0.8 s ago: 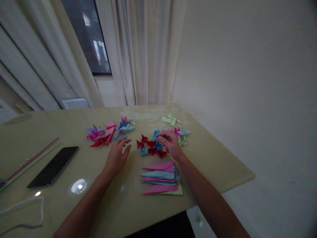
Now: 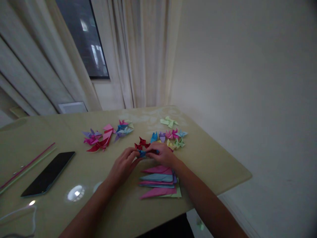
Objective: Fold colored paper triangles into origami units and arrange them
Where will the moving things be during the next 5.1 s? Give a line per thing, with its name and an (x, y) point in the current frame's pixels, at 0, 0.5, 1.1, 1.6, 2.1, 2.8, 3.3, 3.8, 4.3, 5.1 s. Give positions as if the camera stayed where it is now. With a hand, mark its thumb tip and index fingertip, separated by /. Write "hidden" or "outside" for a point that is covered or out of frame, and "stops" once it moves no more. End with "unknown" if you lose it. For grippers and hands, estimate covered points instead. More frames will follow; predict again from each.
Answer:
red origami unit: (99, 145) (98, 145) (120, 143) (138, 152) (140, 150) (145, 130) stops
pink folded paper triangle: (107, 136) (107, 136) (107, 136) (107, 136) (107, 136) (107, 136) (107, 136) (107, 136) (107, 136) (114, 139)
left hand: (140, 158)/(140, 157) (110, 144)/(107, 138) (118, 143)/(117, 141) (139, 152)/(140, 149) (142, 154)/(142, 149) (131, 148)/(133, 147) (134, 149)/(135, 149) (133, 149)/(135, 149) (137, 154)/(140, 147) (112, 148)/(112, 148)
right hand: (145, 155)/(144, 151) (152, 151)/(151, 150) (150, 155)/(150, 151) (143, 158)/(143, 150) (145, 154)/(145, 154) (150, 127)/(151, 128) (157, 137)/(157, 133) (161, 135)/(162, 133) (164, 133)/(162, 134) (173, 132)/(171, 126)

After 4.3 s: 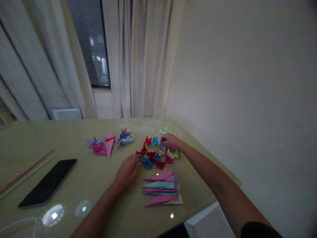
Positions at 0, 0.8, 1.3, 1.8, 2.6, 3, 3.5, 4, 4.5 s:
pink folded paper triangle: (109, 147) (116, 148) (117, 148) (141, 148) (163, 173) stops
red folded paper triangle: hidden (112, 145) (112, 145) (112, 145) (112, 145) (113, 149) (117, 150) (121, 140) (153, 159)
left hand: (140, 163)/(142, 156) (115, 156)/(113, 157) (112, 155)/(112, 156) (131, 155)/(131, 157) (137, 159)/(137, 158) (115, 158)/(111, 158) (112, 157)/(110, 154) (114, 151)/(114, 148) (141, 162)/(143, 159)
right hand: (163, 143)/(161, 143) (171, 142)/(169, 137) (173, 140)/(170, 138) (155, 150)/(153, 144) (165, 142)/(163, 146) (162, 143)/(161, 147) (160, 145)/(160, 149) (158, 147)/(158, 151) (153, 153)/(152, 153)

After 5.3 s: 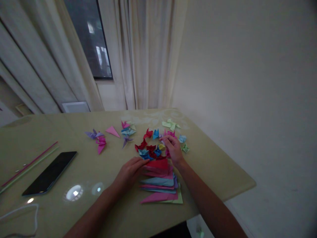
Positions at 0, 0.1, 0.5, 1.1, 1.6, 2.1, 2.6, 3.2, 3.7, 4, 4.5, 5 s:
magenta origami unit: (101, 143) (101, 143) (100, 142) (109, 148) (119, 150) (146, 160) (176, 128) (190, 139) stops
purple origami unit: (126, 139) (126, 139) (126, 139) (126, 139) (126, 139) (126, 139) (127, 140) (128, 143) (135, 152) (142, 153) (147, 156) (144, 157)
left hand: (146, 167)/(151, 162) (148, 169)/(151, 165) (105, 150)/(101, 147) (112, 149)/(108, 144) (116, 150)/(117, 149) (141, 160)/(143, 160) (126, 150)/(126, 145) (123, 146)/(121, 144) (134, 153)/(132, 153) (138, 155)/(138, 155) (144, 160)/(144, 153) (139, 157)/(141, 150)
right hand: (163, 137)/(160, 141) (163, 137)/(160, 141) (162, 138)/(160, 142) (162, 138)/(160, 143) (160, 139)/(158, 143) (146, 156)/(145, 153) (180, 129)/(180, 129) (191, 134)/(193, 133) (147, 165)/(149, 154) (144, 167)/(144, 148) (146, 159)/(143, 155) (148, 153)/(146, 151)

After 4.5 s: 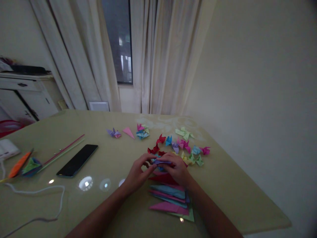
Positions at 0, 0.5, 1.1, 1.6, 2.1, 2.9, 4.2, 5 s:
purple origami unit: (160, 162) (158, 162) (142, 148) (160, 139) (161, 143) stops
light blue origami unit: (143, 134) (143, 134) (143, 134) (143, 134) (144, 135) (131, 142) (157, 153) (205, 140)
left hand: (156, 165)/(157, 158) (153, 161)/(155, 154) (141, 148)/(140, 147) (158, 138)/(157, 139) (142, 137)/(140, 133) (133, 143)/(128, 143) (157, 159)/(153, 151) (128, 144)/(125, 138)
right hand: (159, 164)/(157, 160) (162, 159)/(159, 157) (179, 144)/(177, 143) (180, 145)/(177, 145) (177, 146)/(175, 146) (172, 150)/(170, 150) (162, 160)/(162, 155) (209, 141)/(207, 141)

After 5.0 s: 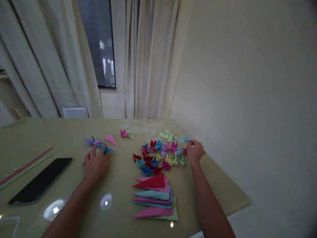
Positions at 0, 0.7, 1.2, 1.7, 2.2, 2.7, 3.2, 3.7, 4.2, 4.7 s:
light blue origami unit: (186, 140) (182, 145) stops
blue origami unit: (104, 150) (136, 154) (172, 141) (170, 147) stops
small pink origami unit: (98, 143) (98, 143) (98, 143) (100, 143) (101, 148) (139, 161) (169, 155) hidden hidden hidden
lavender origami unit: (91, 142) (91, 142) (91, 142) (92, 141) (106, 143) (109, 143) (108, 143) (117, 151) (150, 153) (163, 146)
left hand: (109, 152)/(106, 146) (134, 159)/(130, 146) (120, 154)/(120, 146) (103, 148)/(100, 141) (107, 147)/(104, 149) (135, 166)/(137, 162) (115, 151)/(111, 141) (118, 151)/(119, 150) (143, 169)/(147, 162) (126, 153)/(128, 147)
right hand: (189, 141)/(187, 141) (159, 149)/(158, 146) (170, 144)/(169, 144) (172, 149)/(171, 150) (170, 149)/(171, 148) (147, 159)/(146, 158) (171, 156)/(171, 158) (166, 161)/(165, 159) (149, 155)/(148, 156) (164, 145)/(162, 145)

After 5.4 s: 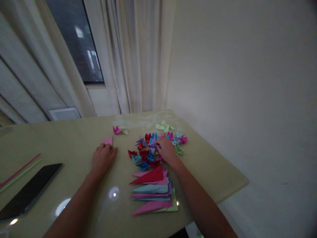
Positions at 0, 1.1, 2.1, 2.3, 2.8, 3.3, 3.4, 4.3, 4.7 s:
pink folded paper triangle: (108, 141) (145, 147) (154, 177) stops
small magenta origami unit: (117, 130) (117, 130) (117, 130) (115, 130) (139, 139) stops
light green origami unit: (124, 131) (124, 131) (124, 131) (124, 131) (124, 131) (125, 132) (125, 133) (143, 163) (145, 163)
left hand: (115, 147)/(112, 148) (140, 153)/(140, 149) (121, 131)/(114, 124) (118, 129)/(112, 124) (138, 142)/(141, 135) (122, 134)/(123, 132) (122, 133)/(122, 132) (138, 161)/(139, 161) (141, 163)/(141, 163)
right hand: (156, 144)/(153, 146) (147, 148)/(151, 148) (162, 135)/(160, 140) (162, 135)/(160, 140) (164, 134)/(163, 140) (163, 134)/(161, 140) (163, 135)/(161, 140) (144, 157)/(144, 158) (145, 155)/(146, 157)

